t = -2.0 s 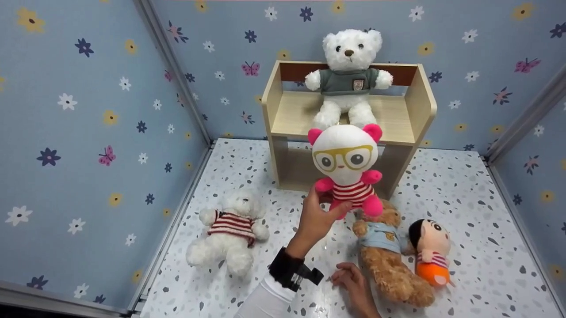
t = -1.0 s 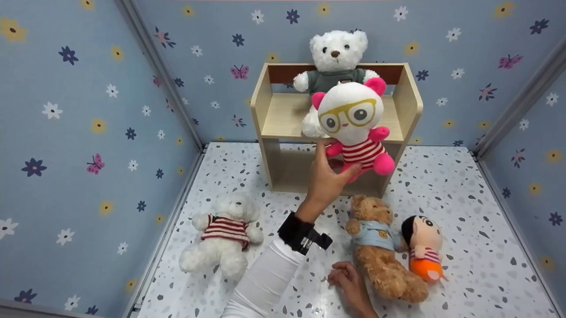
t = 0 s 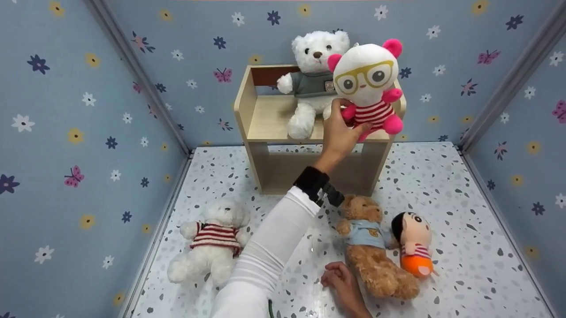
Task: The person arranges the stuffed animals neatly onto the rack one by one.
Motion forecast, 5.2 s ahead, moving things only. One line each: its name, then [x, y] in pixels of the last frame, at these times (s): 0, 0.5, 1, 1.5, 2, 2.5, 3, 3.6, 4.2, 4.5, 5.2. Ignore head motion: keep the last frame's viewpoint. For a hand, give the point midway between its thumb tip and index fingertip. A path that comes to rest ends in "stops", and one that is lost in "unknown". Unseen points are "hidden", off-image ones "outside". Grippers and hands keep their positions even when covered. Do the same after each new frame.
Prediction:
left hand: [354, 111] [355, 104] [356, 101] [352, 106] [343, 109] [302, 154] [242, 219] [199, 230] [184, 222] [178, 218] [207, 239]
right hand: [319, 264] [319, 263] [319, 263] [319, 263] [319, 263] [319, 265] [319, 265] [320, 265] [310, 263] [299, 266] [290, 275]

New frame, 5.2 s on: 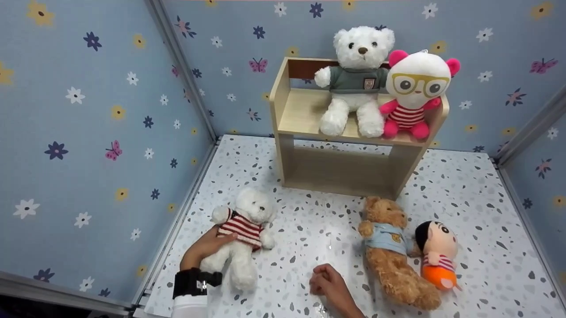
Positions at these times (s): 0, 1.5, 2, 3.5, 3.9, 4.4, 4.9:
white teddy bear in red striped sweater: [241, 232] [302, 258] [308, 257] [309, 261] [310, 259] [311, 257] [313, 255]
left hand: [229, 224] [287, 253] [296, 256] [294, 262] [294, 260] [294, 256] [298, 255]
right hand: [306, 269] [310, 263] [313, 259] [311, 260] [312, 258] [314, 255] [315, 249]

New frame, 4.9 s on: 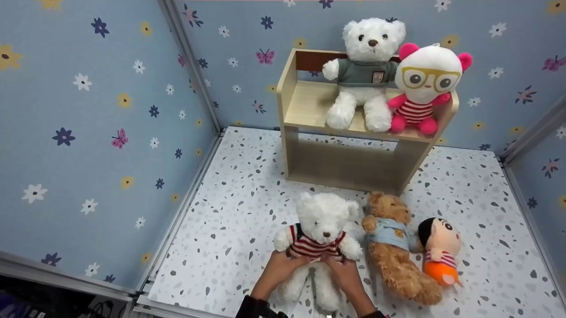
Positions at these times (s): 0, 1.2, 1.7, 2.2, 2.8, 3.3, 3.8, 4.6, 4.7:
white teddy bear in red striped sweater: [316, 247] [315, 231] [314, 223] [310, 210] [310, 201] [313, 183] [318, 168] [318, 161] [317, 161]
left hand: [301, 248] [306, 232] [305, 222] [301, 210] [302, 201] [304, 185] [307, 166] [306, 160] [305, 161]
right hand: [318, 241] [316, 229] [314, 220] [318, 216] [317, 220] [315, 246] [317, 253] stops

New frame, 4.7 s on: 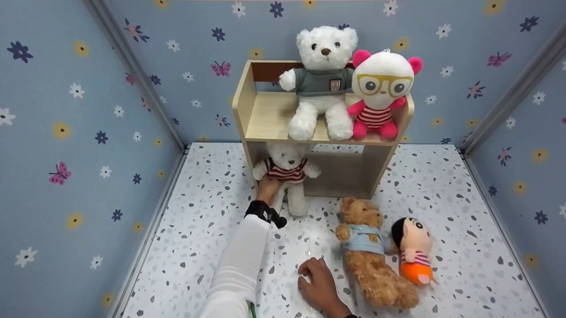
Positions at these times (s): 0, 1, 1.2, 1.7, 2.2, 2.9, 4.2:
left hand: [275, 173] [269, 179] [267, 191] [261, 225] [282, 258] [293, 273] [311, 274]
right hand: [295, 270] [294, 270] [294, 270] [294, 271] [295, 271] [300, 285] [388, 246]

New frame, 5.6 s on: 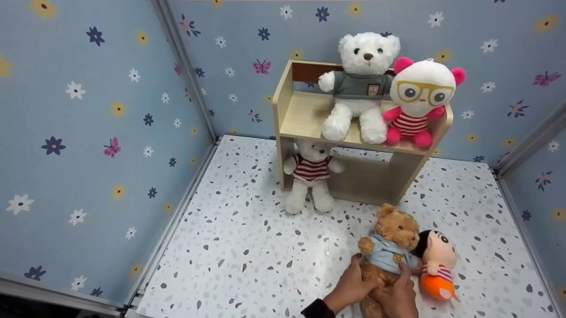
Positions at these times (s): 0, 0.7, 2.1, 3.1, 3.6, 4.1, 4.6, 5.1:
brown teddy bear in light blue shirt: [386, 261] [385, 262] [382, 266] [381, 267] [380, 267] [377, 266] [373, 261] [365, 252]
left hand: [363, 262] [361, 261] [352, 264] [353, 265] [352, 265] [354, 263] [353, 259] [344, 250]
right hand: [378, 271] [379, 271] [373, 272] [379, 272] [379, 274] [379, 272] [376, 267] [369, 258]

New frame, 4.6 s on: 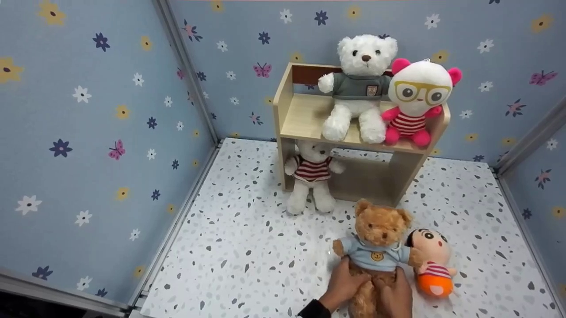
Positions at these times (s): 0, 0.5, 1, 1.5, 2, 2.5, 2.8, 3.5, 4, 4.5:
brown teddy bear in light blue shirt: [375, 261] [366, 252] [362, 242] [356, 229] [355, 209] [359, 191] [361, 189] [365, 183] stops
left hand: [354, 258] [345, 249] [340, 241] [335, 226] [333, 207] [334, 189] [335, 186] [341, 180] [339, 177] [341, 172]
right hand: [378, 266] [370, 258] [368, 260] [364, 270] [362, 277] [358, 280] stops

